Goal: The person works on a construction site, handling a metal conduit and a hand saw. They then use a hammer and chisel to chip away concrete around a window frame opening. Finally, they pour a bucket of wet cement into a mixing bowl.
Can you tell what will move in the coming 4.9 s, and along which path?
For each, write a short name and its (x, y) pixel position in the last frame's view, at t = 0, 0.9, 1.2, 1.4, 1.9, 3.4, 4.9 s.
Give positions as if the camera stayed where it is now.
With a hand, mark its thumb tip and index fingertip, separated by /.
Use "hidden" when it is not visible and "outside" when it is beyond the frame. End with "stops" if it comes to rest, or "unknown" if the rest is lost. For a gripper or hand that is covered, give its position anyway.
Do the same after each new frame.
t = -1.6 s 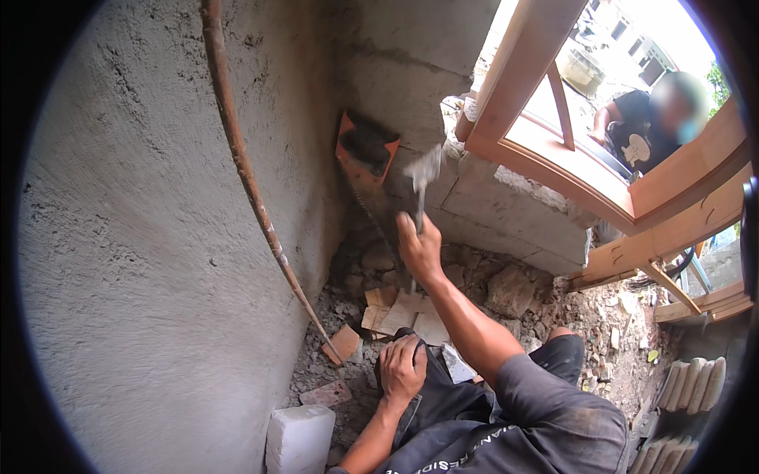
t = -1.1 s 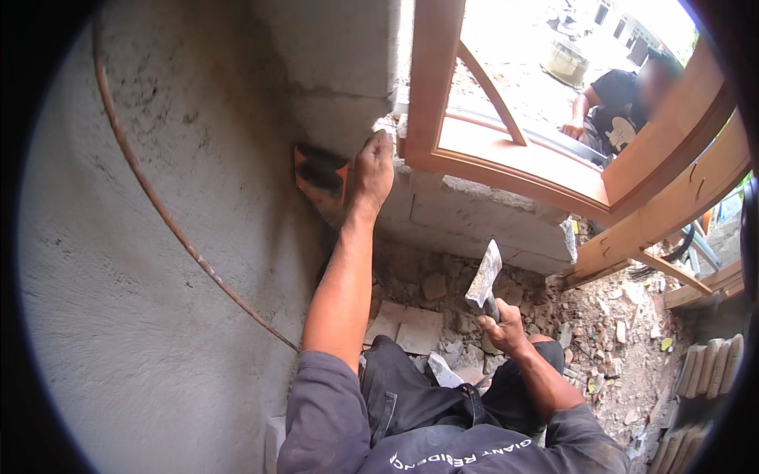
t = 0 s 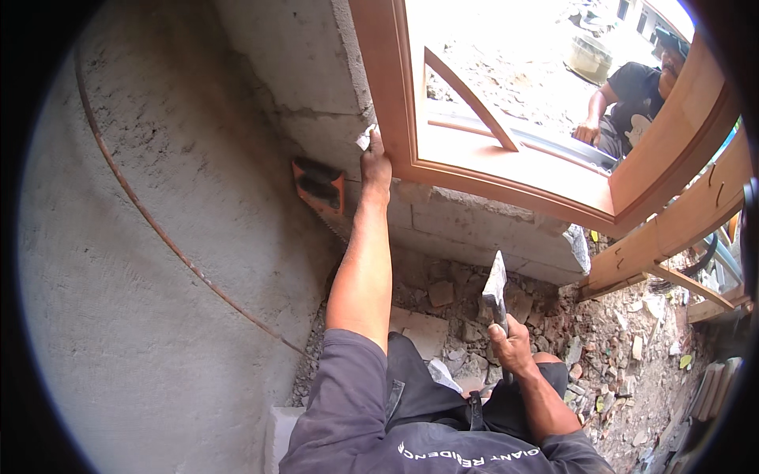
chipping hammer with dark handle: (498, 308) (495, 313) (492, 311) (490, 312) (489, 317) (498, 305) (545, 370)
left hand: (372, 131)/(385, 133) (384, 126)/(392, 130) (372, 125)/(388, 130) (375, 125)/(393, 134) (374, 125)/(386, 129) (368, 253)/(355, 238) (378, 56)/(322, 52)
right hand: (491, 327)/(494, 334) (490, 329)/(493, 337) (486, 328)/(490, 335) (486, 328)/(490, 334) (483, 335)/(490, 338) (494, 315)/(496, 324) (536, 386)/(536, 391)

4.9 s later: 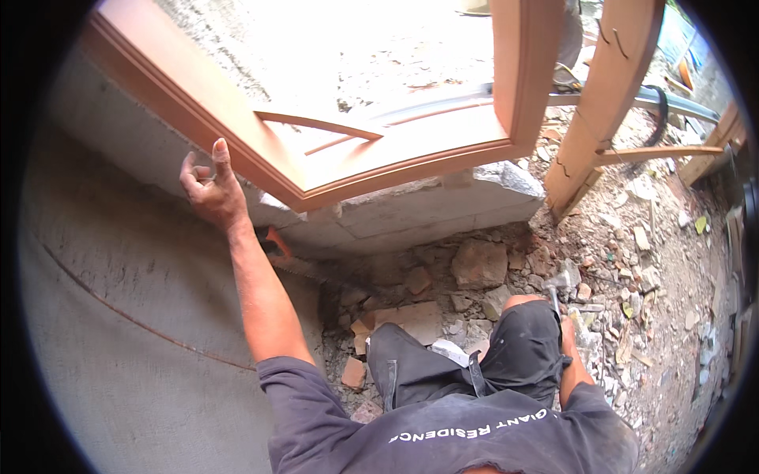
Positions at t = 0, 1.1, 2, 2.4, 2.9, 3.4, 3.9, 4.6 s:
chipping hammer with dark handle: (555, 303) (545, 312) (545, 168) (542, 166) (546, 171) (555, 159) (540, 162) (557, 180)
left hand: (223, 146)/(194, 160) (223, 120)/(185, 141) (226, 118)/(173, 151) stops
right hand: (553, 323)/(557, 327) (542, 320)/(552, 321) (548, 181)/(542, 178) (543, 177)/(539, 177) (543, 178)/(538, 176) (550, 169)/(545, 168) (542, 169)/(538, 170) (551, 196)/(548, 194)

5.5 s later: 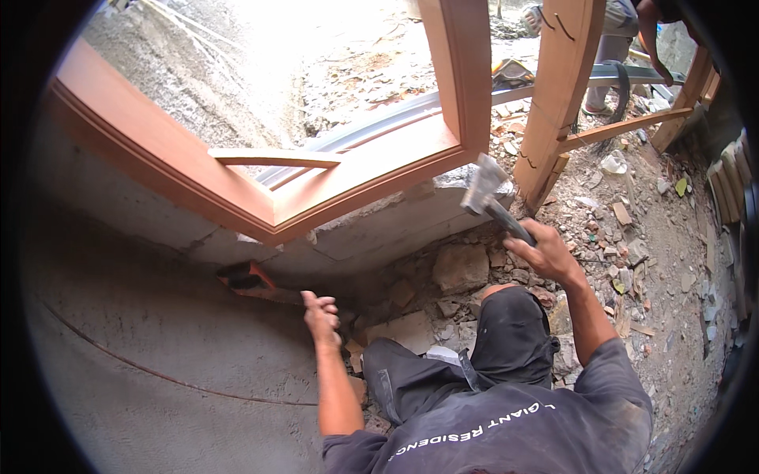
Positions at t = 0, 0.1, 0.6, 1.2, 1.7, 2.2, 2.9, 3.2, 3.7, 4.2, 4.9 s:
chipping hammer with dark handle: (504, 218) (450, 195) (336, 182) (337, 182) (343, 180) (374, 236) (589, 315) (594, 429) outside outside hidden
hand saw with orange and black handle: (273, 290) (273, 290) (273, 290) (273, 290) (273, 290) (253, 275) (298, 301) (330, 299) (399, 393) (479, 400) (724, 238)
left hand: (302, 293)/(328, 303) (349, 306)/(364, 317) (385, 343)/(391, 346) (384, 339)/(387, 340) (361, 337)/(372, 336) (248, 264)/(257, 263) (250, 280)/(279, 287) (254, 241)/(279, 248) (315, 302)/(358, 332) (495, 305)/(468, 336) unknown
right hand: (509, 243)/(515, 237) (465, 217)/(473, 205) (345, 186)/(345, 171) (347, 183)/(348, 162) (352, 179)/(353, 159) (399, 240)/(398, 223) (586, 332)/(595, 329) (583, 442)/(584, 446) outside outside unknown

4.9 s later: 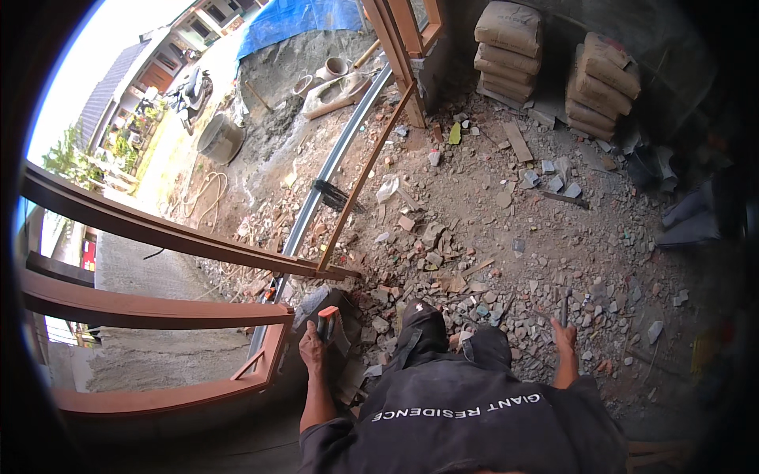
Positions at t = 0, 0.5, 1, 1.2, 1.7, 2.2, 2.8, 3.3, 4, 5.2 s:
chipping hammer with dark handle: (565, 310) (511, 212) (477, 132) (470, 109) (481, 71) (496, 67) (472, 51) (471, 27) (453, 5) (353, 64)
hand saw with orange and black handle: (334, 329) (425, 223) (459, 155) (458, 129) (460, 62) (488, 67) (460, 41) (443, 26) (423, 32) (348, 90)
left hand: (311, 324)/(325, 336) (406, 222)/(409, 233) (459, 143)/(453, 149) (460, 119)/(456, 116) (454, 57)/(455, 65) (426, 83)/(433, 94) (454, 52)/(456, 55) (448, 27)/(458, 36) (434, 10)/(438, 17) (443, 194)/(456, 189)
right hand: (553, 321)/(564, 326) (502, 219)/(507, 227) (475, 140)/(469, 142) (474, 116)/(466, 120) (485, 72)/(476, 78) (496, 70)/(487, 70) (472, 52)/(468, 55) (467, 28)/(462, 31) (461, 6)/(456, 16) (359, 70)/(349, 72)

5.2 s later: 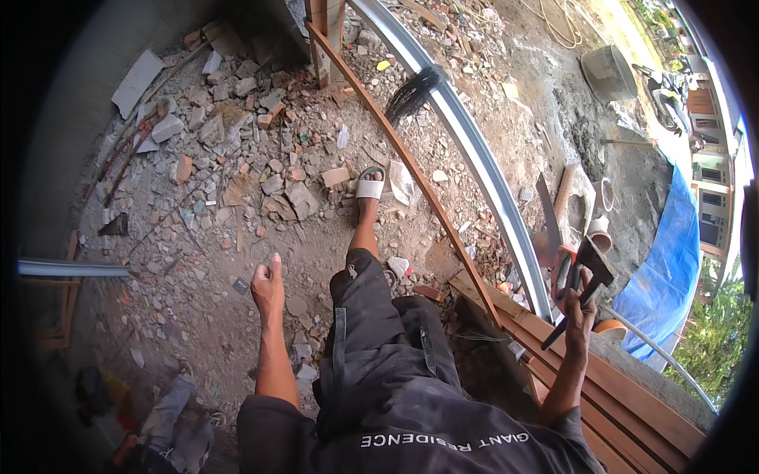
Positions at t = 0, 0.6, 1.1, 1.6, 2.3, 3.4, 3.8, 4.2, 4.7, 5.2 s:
chipping hammer with dark handle: (588, 290) (561, 199) (592, 168) (641, 135) (561, 117) (588, 149) (589, 153) (581, 71) outside outside
hand saw with orange and black handle: (556, 243) (527, 174) (555, 153) (608, 123) (538, 115) (579, 140) (576, 151) (571, 71) outside outside
right hand: (571, 289)/(582, 269) (547, 195)/(555, 192) (577, 164)/(584, 170) (625, 131)/(632, 137) (556, 116)/(556, 119) (586, 148)/(582, 152) (584, 152)/(580, 153) (579, 71)/(576, 75) outside outside

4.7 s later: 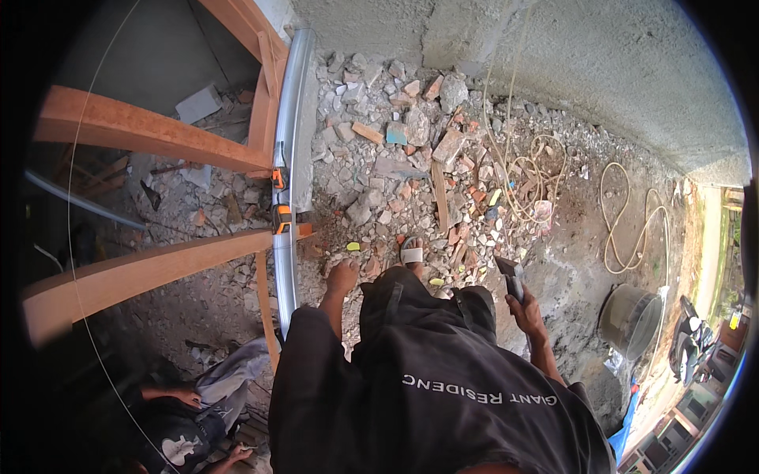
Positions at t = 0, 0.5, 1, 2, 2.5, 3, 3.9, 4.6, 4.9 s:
chipping hammer with dark handle: (516, 287) (458, 228) (458, 277) (488, 362) (364, 311) (357, 290) (345, 268) (296, 279) (294, 283)
hand saw with orange and black handle: (512, 273) (435, 214) (442, 271) (419, 414) (287, 317) (287, 308) (284, 306) (282, 313) (282, 314)
left hand: (356, 263)/(351, 265) (390, 350)/(390, 353) (414, 371)/(416, 371) (398, 382)/(401, 380) (400, 377)/(403, 373) (501, 365)/(503, 362) (330, 311)/(331, 306) (323, 294)/(327, 290) (309, 318)/(311, 316)
right hand: (509, 297)/(514, 283) (458, 244)/(449, 223) (460, 292)/(451, 273) (482, 396)/(464, 374) (362, 310)/(341, 327) (349, 292)/(342, 306) (348, 281)/(341, 291) (293, 285)/(285, 289) (298, 284)/(289, 284)

